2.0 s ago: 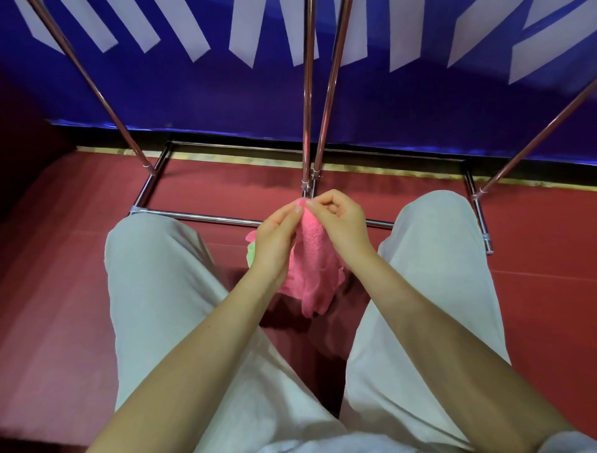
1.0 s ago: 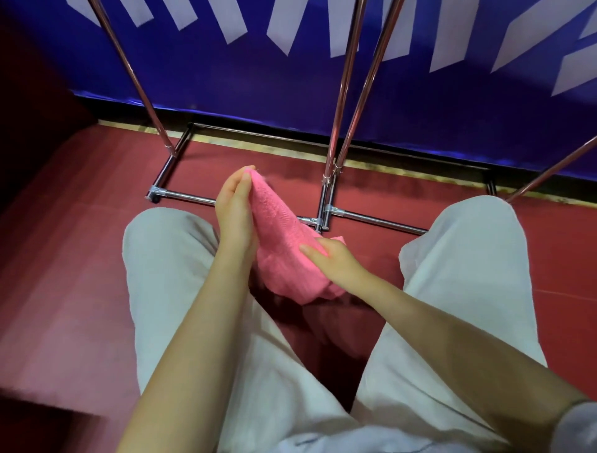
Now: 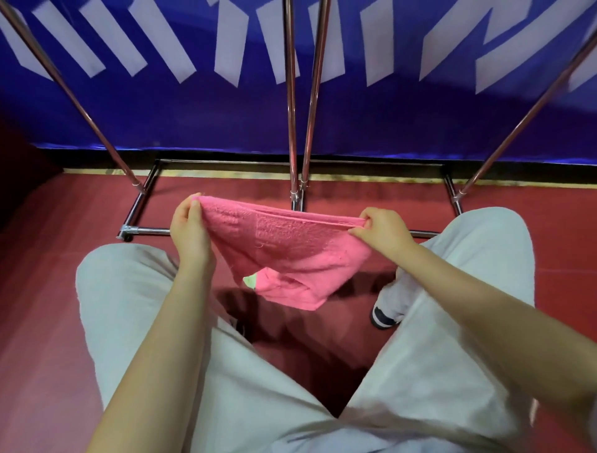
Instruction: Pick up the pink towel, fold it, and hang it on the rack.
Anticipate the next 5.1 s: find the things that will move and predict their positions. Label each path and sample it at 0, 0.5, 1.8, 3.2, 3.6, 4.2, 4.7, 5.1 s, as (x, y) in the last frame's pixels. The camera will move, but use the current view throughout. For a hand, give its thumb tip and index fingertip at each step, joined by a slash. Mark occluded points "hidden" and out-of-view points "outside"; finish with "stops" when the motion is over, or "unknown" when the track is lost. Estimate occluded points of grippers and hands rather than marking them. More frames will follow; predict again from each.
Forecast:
pink towel: (285, 243) (301, 248) (304, 231) (311, 252) (294, 245) (309, 257) (306, 251) (307, 261)
left hand: (197, 204)/(202, 195) (213, 208)/(216, 201) (205, 196)/(209, 192) (286, 208)/(292, 199) (282, 209)/(284, 201) (289, 211)/(291, 200) (293, 211)/(300, 201) (292, 211)/(295, 202)
right hand: (349, 230)/(360, 225) (368, 214)/(379, 214) (378, 195)/(378, 196) (309, 209)/(299, 204) (296, 212)/(289, 208) (301, 211)/(300, 213) (307, 206)/(307, 211) (306, 210)/(306, 216)

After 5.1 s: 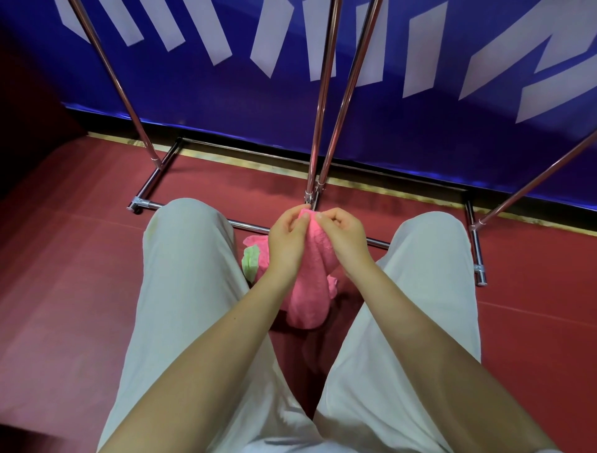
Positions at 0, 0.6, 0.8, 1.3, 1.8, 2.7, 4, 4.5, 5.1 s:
pink towel: (311, 269) (293, 247) (296, 251) (308, 253) (316, 243) (309, 242) (311, 256) (317, 254) (307, 240)
left hand: (305, 214)/(309, 205) (273, 194)/(278, 184) (284, 197)/(292, 187) (306, 210)/(314, 201) (266, 201)/(272, 192) (259, 199)/(266, 188) (303, 213)/(309, 204) (308, 202)/(320, 192) (288, 191)/(300, 185)
right hand: (318, 216)/(318, 223) (316, 238)/(324, 243) (326, 237)/(338, 224) (343, 242)/(350, 244) (348, 213)/(352, 218) (340, 208)/(341, 214) (317, 222)/(320, 218) (326, 213)/(333, 210) (309, 225)/(317, 208)

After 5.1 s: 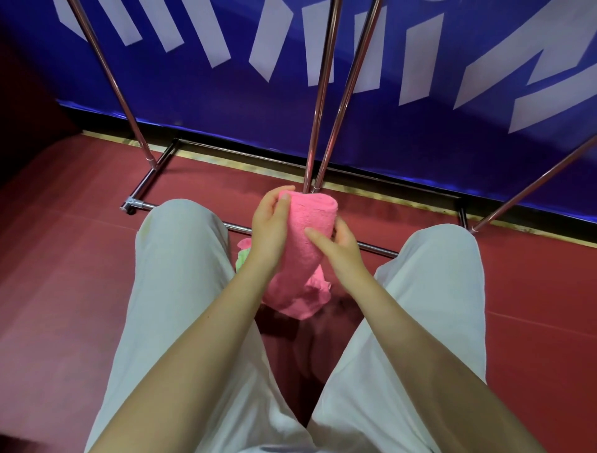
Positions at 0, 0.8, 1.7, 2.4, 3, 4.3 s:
pink towel: (302, 245) (268, 254) (486, 153) outside outside outside
left hand: (284, 195)/(295, 189) (206, 181)/(213, 174) (401, 106)/(396, 86) outside outside outside
right hand: (304, 230)/(312, 212) (277, 243)/(276, 248) (491, 101)/(475, 100) outside outside outside

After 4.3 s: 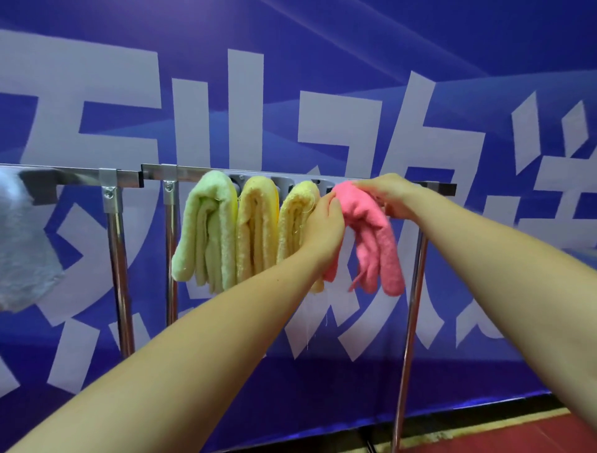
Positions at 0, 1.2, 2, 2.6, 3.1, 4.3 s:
pink towel: (366, 234) (348, 240) hidden hidden hidden hidden
left hand: (334, 198)/(343, 190) (243, 251)/(262, 257) outside outside outside outside
right hand: (348, 186)/(354, 192) (292, 249)/(287, 262) outside outside outside outside

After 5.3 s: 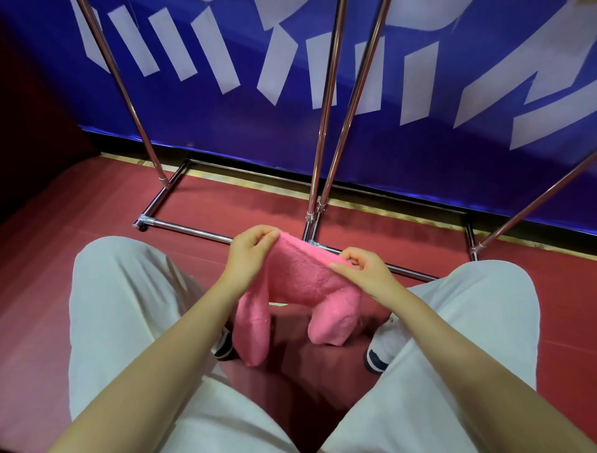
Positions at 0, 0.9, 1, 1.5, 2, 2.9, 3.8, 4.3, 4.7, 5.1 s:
pink towel: (294, 285) (280, 269) (279, 271) (289, 288) (317, 295) (318, 286) (320, 283) (315, 286) (318, 283) (315, 278)
left hand: (274, 234)/(282, 237) (208, 221)/(208, 213) (208, 224)/(208, 216) (217, 228)/(221, 224) (321, 242)/(325, 247) (279, 265)/(269, 271) (286, 231)/(290, 234) (314, 238)/(322, 235) (311, 236)/(321, 231) (310, 236)/(321, 227)
right hand: (330, 266)/(336, 269) (359, 275)/(366, 285) (366, 270)/(375, 282) (352, 269)/(349, 266) (328, 255)/(324, 260) (395, 257)/(389, 270) (367, 242)/(365, 239) (328, 240)/(322, 236) (320, 246)/(316, 239) (328, 240)/(330, 244)

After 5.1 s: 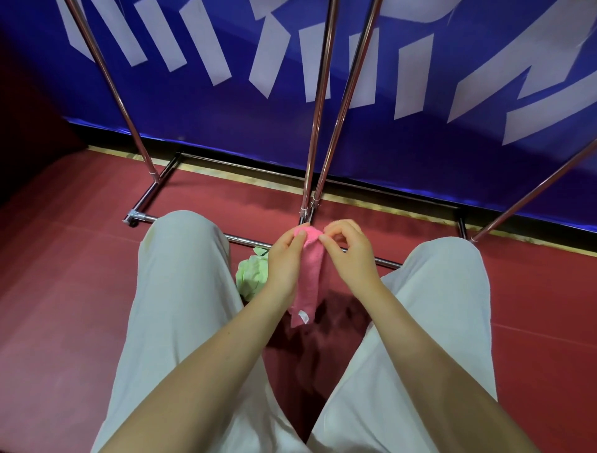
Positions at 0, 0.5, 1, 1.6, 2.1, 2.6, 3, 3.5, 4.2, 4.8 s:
pink towel: (308, 276) (316, 287) (313, 291) (299, 278) (266, 283) (268, 280) (280, 273) (310, 263) (316, 278) (316, 290)
left hand: (303, 232)/(314, 224) (317, 239)/(326, 235) (308, 242)/(321, 238) (280, 221)/(292, 221) (201, 202)/(213, 196) (207, 219)/(217, 217) (213, 216)/(221, 215) (222, 217)/(226, 218) (232, 228)/(240, 234) (290, 240)/(296, 249)
right hand: (321, 237)/(323, 240) (327, 238)/(331, 243) (319, 242)/(326, 252) (306, 259)/(316, 269) (319, 299)/(333, 300) (343, 290)/(343, 285) (361, 273)/(364, 276) (401, 244)/(401, 243) (403, 255)/(405, 249) (348, 258)/(347, 255)

